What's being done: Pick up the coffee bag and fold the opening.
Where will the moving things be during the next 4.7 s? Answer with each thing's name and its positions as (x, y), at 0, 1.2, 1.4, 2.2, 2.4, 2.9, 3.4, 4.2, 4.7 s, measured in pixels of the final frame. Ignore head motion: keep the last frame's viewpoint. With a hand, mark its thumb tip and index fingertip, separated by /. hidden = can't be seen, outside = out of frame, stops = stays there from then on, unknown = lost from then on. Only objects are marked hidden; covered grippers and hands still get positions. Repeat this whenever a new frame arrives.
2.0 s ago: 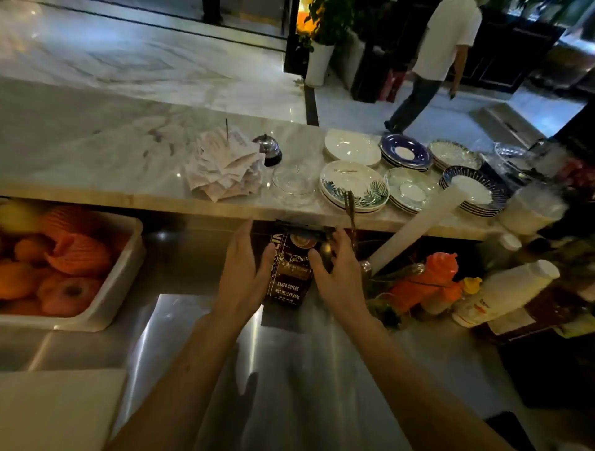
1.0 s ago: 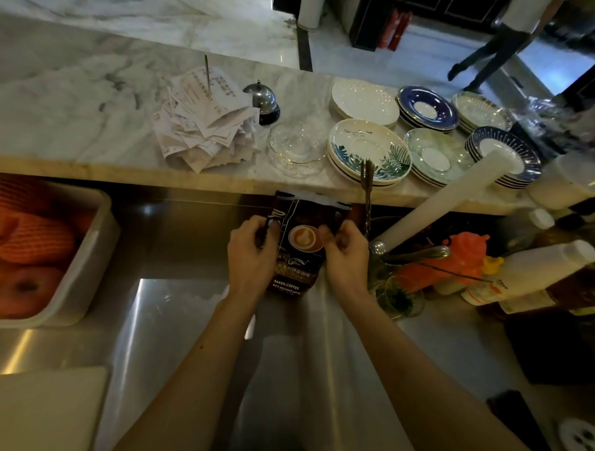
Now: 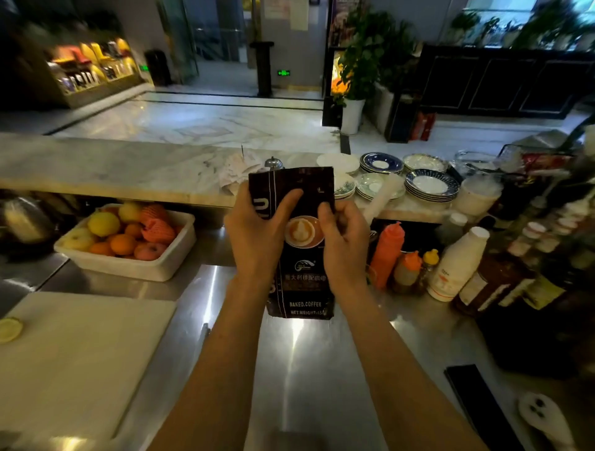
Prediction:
dark brown coffee bag: (299, 244) (167, 275) (145, 288) (99, 315) (133, 294) (144, 274) (141, 256) (149, 304) (161, 295)
left hand: (296, 188)/(271, 177) (102, 141)/(139, 200) (81, 145)/(109, 146) (71, 133)/(90, 172) (66, 137)/(105, 179) (120, 151)/(158, 173) (73, 126)/(139, 154) (116, 197)/(98, 195) (125, 213)/(144, 185)
right hand: (323, 203)/(318, 210) (234, 136)/(224, 170) (227, 141)/(201, 180) (149, 125)/(159, 177) (188, 123)/(186, 169) (234, 100)/(212, 151) (204, 126)/(197, 138) (254, 191)/(211, 181) (270, 189)/(222, 192)

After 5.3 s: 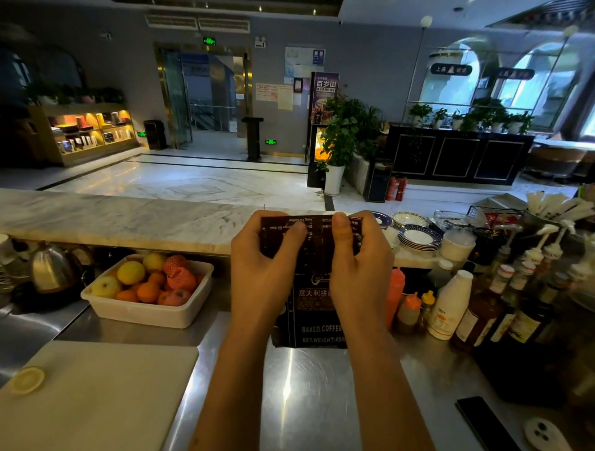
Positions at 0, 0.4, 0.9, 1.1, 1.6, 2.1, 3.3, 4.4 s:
dark brown coffee bag: (311, 281) (317, 275) (320, 273) (318, 276) (314, 277) (305, 275) (305, 291) (215, 300)
left hand: (304, 217)/(300, 222) (309, 210)/(313, 225) (293, 202)/(309, 225) (283, 205)/(300, 237) (300, 219)/(314, 228) (285, 225)/(294, 215) (302, 239)/(302, 227) (192, 286)/(197, 274)
right hand: (338, 213)/(335, 228) (335, 206)/(337, 226) (345, 200)/(344, 224) (355, 204)/(348, 232) (369, 200)/(356, 234) (325, 228)/(323, 220) (324, 228)/(322, 228) (232, 273)/(233, 261)

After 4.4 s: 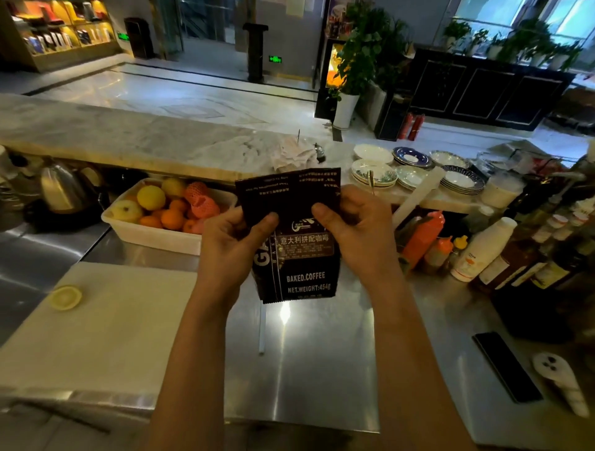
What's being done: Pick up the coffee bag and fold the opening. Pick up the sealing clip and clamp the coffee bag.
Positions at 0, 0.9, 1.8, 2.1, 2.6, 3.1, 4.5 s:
dark brown coffee bag: (294, 236) (188, 282) (214, 287) (236, 273) (247, 279) (317, 271) (363, 266)
light blue sealing clip: (262, 328) (262, 328) (276, 304) (291, 286) (322, 280) (391, 261) (437, 229)
left hand: (269, 220)/(274, 205) (167, 283)/(166, 269) (195, 290)/(196, 275) (217, 270)/(219, 257) (230, 271)/(233, 259) (297, 258)/(303, 245) (346, 252)/(349, 239)
right hand: (312, 208)/(313, 193) (265, 310)/(266, 303) (286, 306)/(288, 305) (301, 298)/(297, 292) (327, 290)/(324, 281) (379, 268)/(378, 262) (464, 218)/(463, 214)

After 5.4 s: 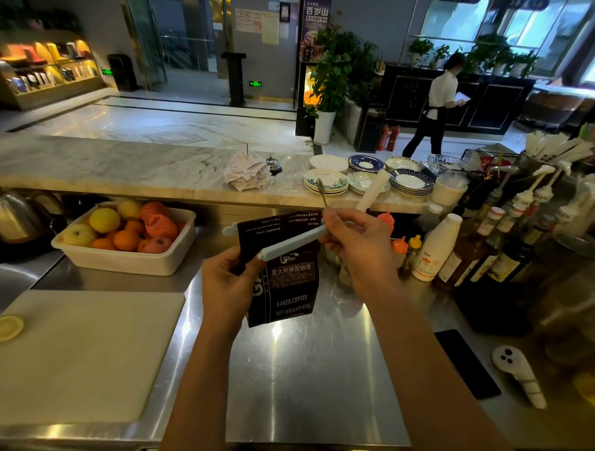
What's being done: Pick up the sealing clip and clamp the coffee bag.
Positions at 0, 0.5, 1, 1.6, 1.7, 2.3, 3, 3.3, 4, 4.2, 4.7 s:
dark brown coffee bag: (281, 267) (290, 269) (296, 275) (309, 273) (311, 275) (315, 274) (313, 262) (316, 256) (329, 249) stops
light blue sealing clip: (286, 241) (280, 240) (288, 240) (301, 242) (305, 245) (311, 243) (306, 233) (308, 226) (320, 210) stops
left hand: (265, 253)/(267, 242) (274, 250)/(277, 240) (278, 253)/(281, 239) (293, 254)/(294, 240) (295, 255)/(297, 241) (303, 254)/(300, 241) (281, 231)/(288, 231) (283, 224)/(291, 222) (280, 200)/(300, 206) (282, 197)/(300, 203) (294, 197)/(306, 202)
right hand: (325, 211)/(322, 213) (323, 217)/(321, 217) (321, 232)/(330, 227) (327, 235)/(326, 225) (325, 238)/(328, 226) (329, 239)/(338, 224) (328, 227)/(335, 216) (330, 222)/(337, 214) (347, 210)/(351, 205) stops

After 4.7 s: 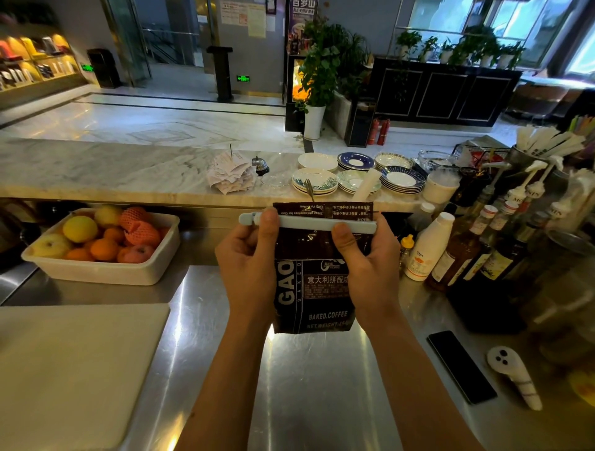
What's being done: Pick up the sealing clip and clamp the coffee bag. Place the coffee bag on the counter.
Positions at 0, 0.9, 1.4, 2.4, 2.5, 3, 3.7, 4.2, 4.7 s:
dark brown coffee bag: (317, 268) (138, 262) hidden hidden hidden hidden hidden hidden hidden
light blue sealing clip: (308, 223) (103, 216) hidden hidden hidden hidden hidden hidden hidden
left hand: (273, 210)/(286, 216) (123, 312)/(106, 266) unknown
right hand: (336, 221)/(339, 213) (141, 247)/(144, 225) outside unknown

